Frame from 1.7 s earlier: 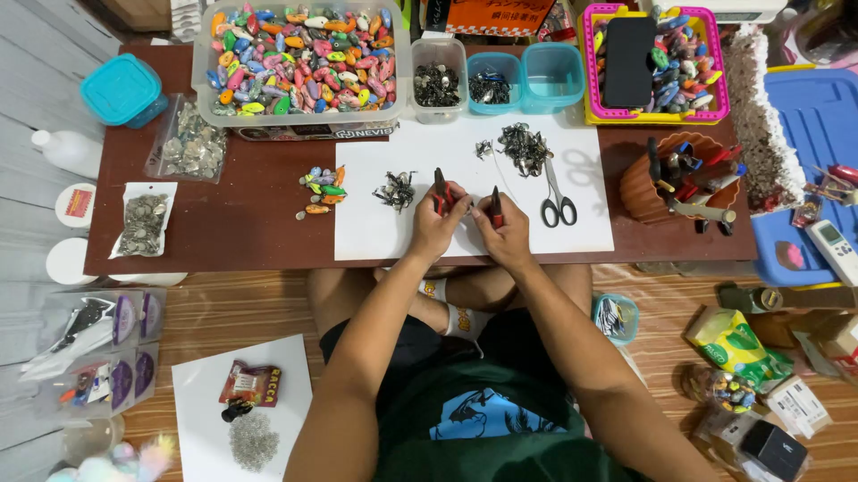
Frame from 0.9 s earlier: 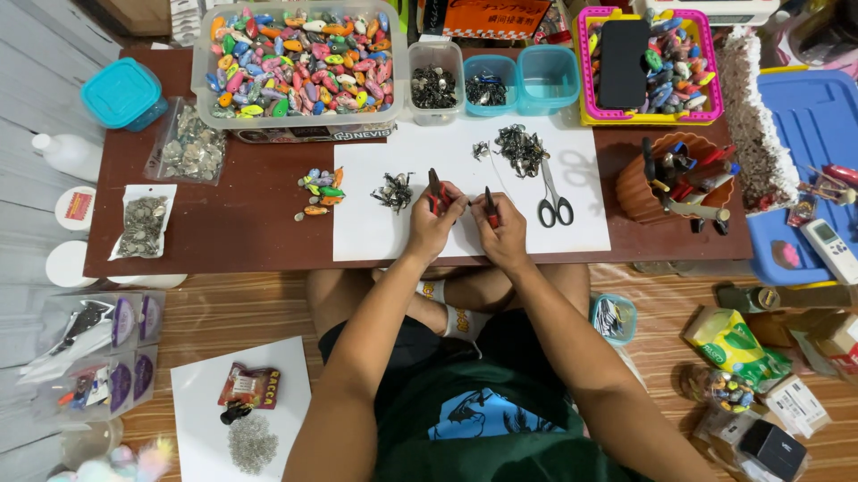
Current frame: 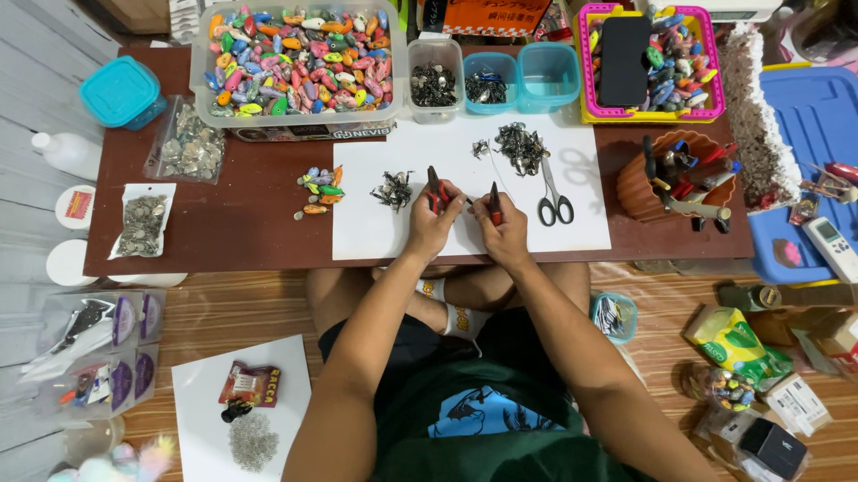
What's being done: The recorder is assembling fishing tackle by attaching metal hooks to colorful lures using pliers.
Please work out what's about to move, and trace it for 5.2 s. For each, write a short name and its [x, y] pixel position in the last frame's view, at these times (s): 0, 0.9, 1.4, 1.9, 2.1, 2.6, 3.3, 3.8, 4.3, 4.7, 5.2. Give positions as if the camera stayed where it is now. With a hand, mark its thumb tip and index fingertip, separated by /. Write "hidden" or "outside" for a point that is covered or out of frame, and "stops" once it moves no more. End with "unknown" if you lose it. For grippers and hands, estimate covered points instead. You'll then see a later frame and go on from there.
small red-and-black pliers: [434, 189] [434, 190] [442, 191] [452, 184] [453, 181] [462, 194] stops
red-handled long-nose pliers: [495, 205] [515, 188] [521, 187] [527, 185] stops
small dark metal hook clasp: [469, 201] [475, 202] [478, 204] [484, 196] [489, 192] stops
left hand: [461, 199]/[455, 194] [465, 201]/[454, 196] [468, 202]/[460, 198] [467, 186]/[468, 192] [463, 183]/[468, 190] [472, 198]/[468, 203] [471, 203]/[462, 214] stops
right hand: [475, 207]/[478, 207] [481, 200]/[485, 205] [483, 204]/[487, 208] [492, 197]/[493, 203] [498, 194]/[499, 199] stops

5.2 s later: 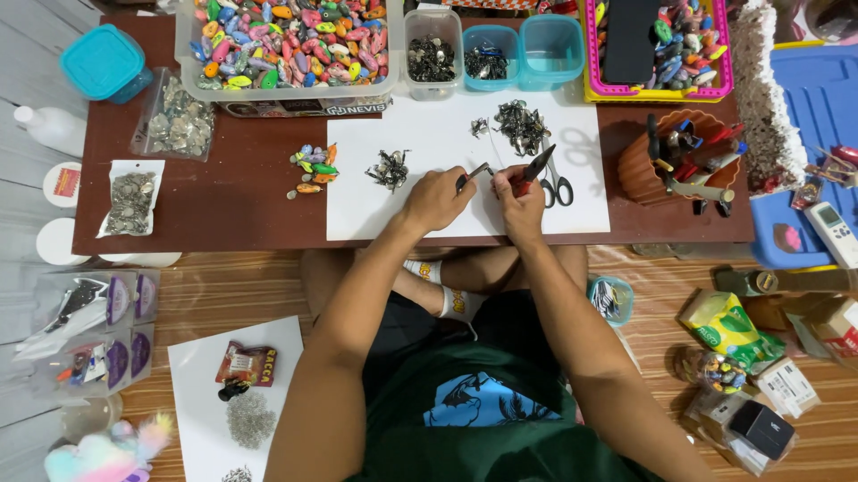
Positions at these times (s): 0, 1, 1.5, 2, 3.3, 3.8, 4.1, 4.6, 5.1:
small red-and-black pliers: [465, 179] [463, 175] [442, 160] [434, 159] [437, 174] [438, 170] [432, 163] [435, 164] [442, 176]
red-handled long-nose pliers: [532, 170] [533, 168] [531, 157] [496, 219] [482, 209] [479, 207] [473, 230] [528, 175] [511, 170]
small dark metal hook clasp: [491, 170] [489, 167] [470, 165] [461, 166] [469, 175] [468, 174] [463, 169] [467, 169] [473, 171]
left hand: [473, 181]/[458, 196] [473, 172]/[456, 194] [452, 160]/[430, 171] [445, 163]/[423, 167] [454, 178]/[432, 183] [455, 174]/[433, 180] [446, 167]/[425, 170] [450, 169]/[427, 176] [458, 174]/[437, 195]
right hand: [497, 175]/[501, 177] [495, 179]/[498, 172] [502, 169]/[516, 153] [493, 237]/[501, 185] [487, 221]/[489, 176] [483, 219]/[488, 174] [470, 252]/[472, 196] [505, 182]/[509, 163] [483, 177]/[481, 175]

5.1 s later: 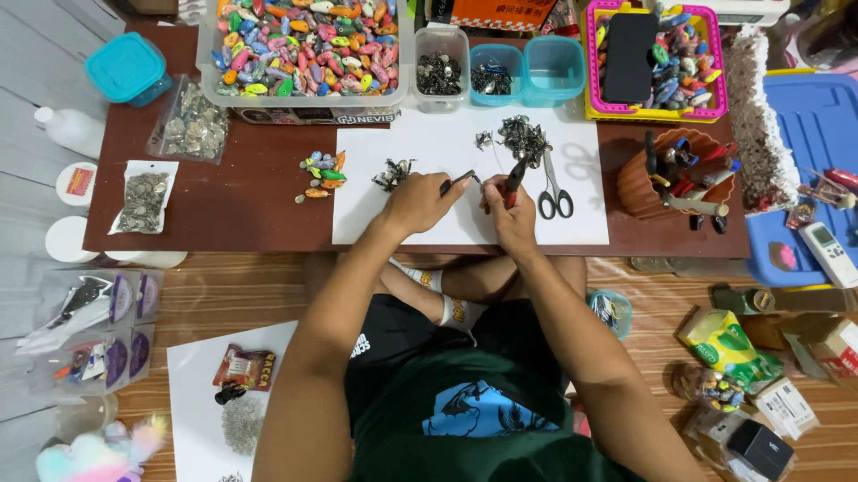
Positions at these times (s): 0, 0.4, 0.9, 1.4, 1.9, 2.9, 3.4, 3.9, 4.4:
red-handled long-nose pliers: [515, 181] [540, 169] [540, 168] [534, 168] [522, 170] stops
small dark metal hook clasp: [479, 181] [503, 171] [504, 170] [498, 178] [484, 190] stops
left hand: [465, 183]/[443, 203] [473, 198]/[461, 177] [469, 196]/[462, 171] [477, 191]/[482, 179] [476, 185]/[482, 182] [475, 206]/[486, 186] [483, 205]/[490, 187] [485, 205]/[491, 185] [478, 207]/[490, 188]
right hand: [488, 187]/[486, 186] [519, 176]/[519, 176] [520, 172]/[520, 173] [515, 175]/[513, 176] [501, 187]/[498, 186] [490, 199]/[492, 191] stops

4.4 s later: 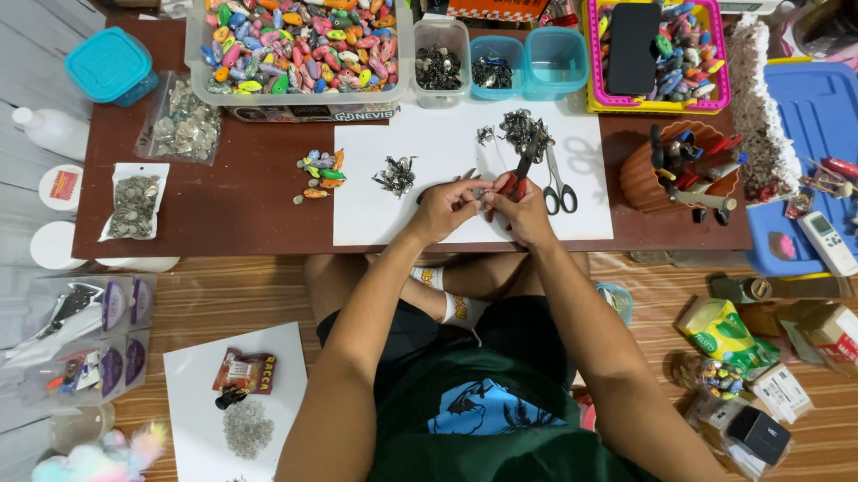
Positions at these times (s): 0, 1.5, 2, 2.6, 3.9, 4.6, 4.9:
red-handled long-nose pliers: [521, 170] [519, 184] [521, 197] [518, 199] [514, 199] [516, 196] [517, 177]
right hand: [485, 196]/[495, 187] [523, 204]/[513, 177] [532, 212]/[519, 192] [527, 214]/[515, 197] [520, 217]/[514, 198] [524, 210]/[520, 198] [510, 191]/[505, 181]

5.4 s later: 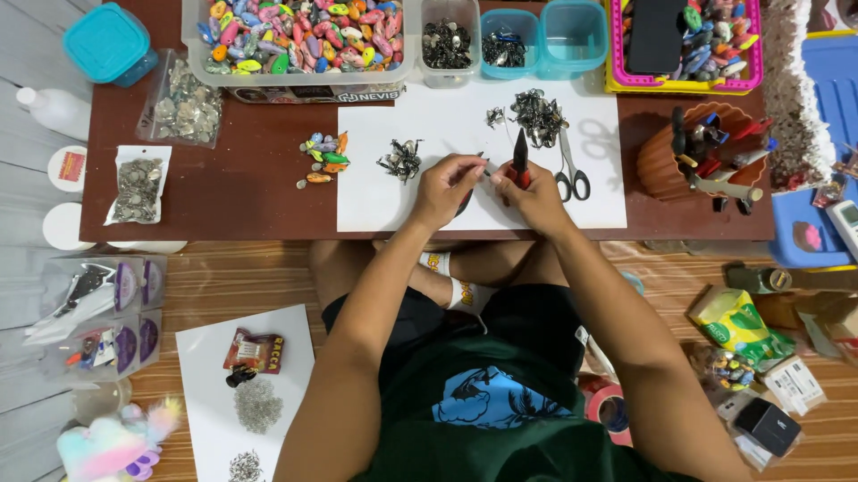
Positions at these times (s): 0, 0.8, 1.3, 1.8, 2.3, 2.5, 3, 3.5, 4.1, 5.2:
red-handled long-nose pliers: [520, 159] [524, 161] [536, 157] [553, 158] [554, 160] [557, 157] [530, 173] [529, 192] [531, 192] [523, 198]
small dark metal hook clasp: [487, 171] [483, 175] [491, 150] [494, 150] [492, 158] [498, 164] [486, 178] [484, 179] [489, 181] [482, 181]
left hand: [480, 170]/[484, 163] [475, 164]/[482, 157] [484, 143]/[490, 132] [487, 135]/[491, 123] [489, 145]/[489, 137] [489, 153]/[490, 147] [485, 193]/[502, 170] [484, 191]/[497, 170] [487, 194]/[504, 170] [484, 192]/[503, 174]
right hand: [492, 180]/[495, 178] [490, 185]/[494, 179] [516, 166]/[508, 169] [538, 157]/[529, 146] [505, 168]/[508, 157] [512, 162]/[509, 161] [530, 192]/[522, 161] [533, 210]/[519, 181] [535, 209]/[521, 181] [523, 214]/[519, 202]

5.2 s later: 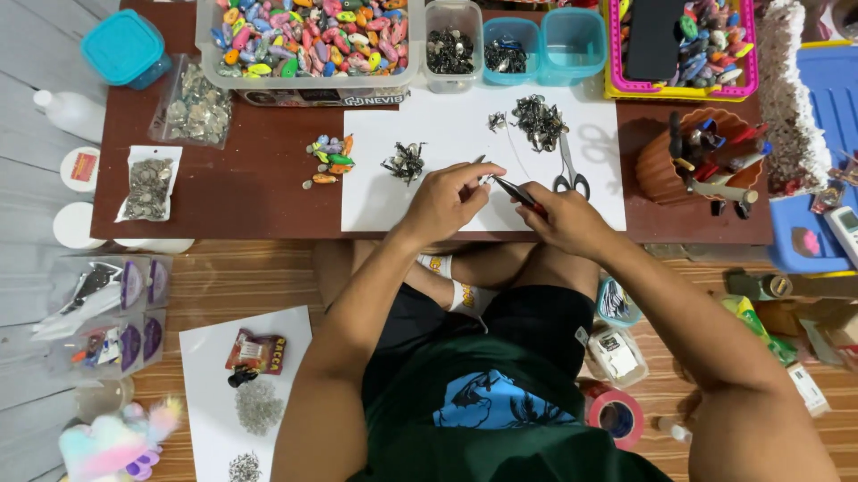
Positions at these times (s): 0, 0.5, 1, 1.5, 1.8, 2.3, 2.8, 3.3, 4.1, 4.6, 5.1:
red-handled long-nose pliers: [524, 198] [521, 201] [527, 175] [534, 154] [537, 151] [540, 153] [540, 153] [543, 152] [549, 167] [537, 155] [518, 168]
small dark metal hook clasp: [483, 181] [482, 185] [488, 173] [487, 163] [487, 162] [489, 156] [495, 153] [495, 156] [496, 164] [491, 187] [471, 180]
left hand: [485, 192]/[503, 173] [485, 196]/[501, 180] [480, 183]/[483, 174] [477, 155]/[487, 147] [481, 155]/[482, 142] [483, 147]/[490, 137] [484, 143]/[494, 130] [487, 145]/[496, 132] [485, 151]/[487, 144] [483, 183]/[485, 179] [472, 195]/[482, 170]
right hand: [524, 214]/[520, 202] [523, 220]/[523, 215] [511, 186]/[507, 166] [502, 164]/[504, 158] [513, 164]/[516, 157] [519, 167]/[520, 155] [519, 170]/[520, 155] [523, 164]/[521, 149] [506, 172]/[507, 167] [505, 167]/[504, 176] [519, 192]/[512, 167]

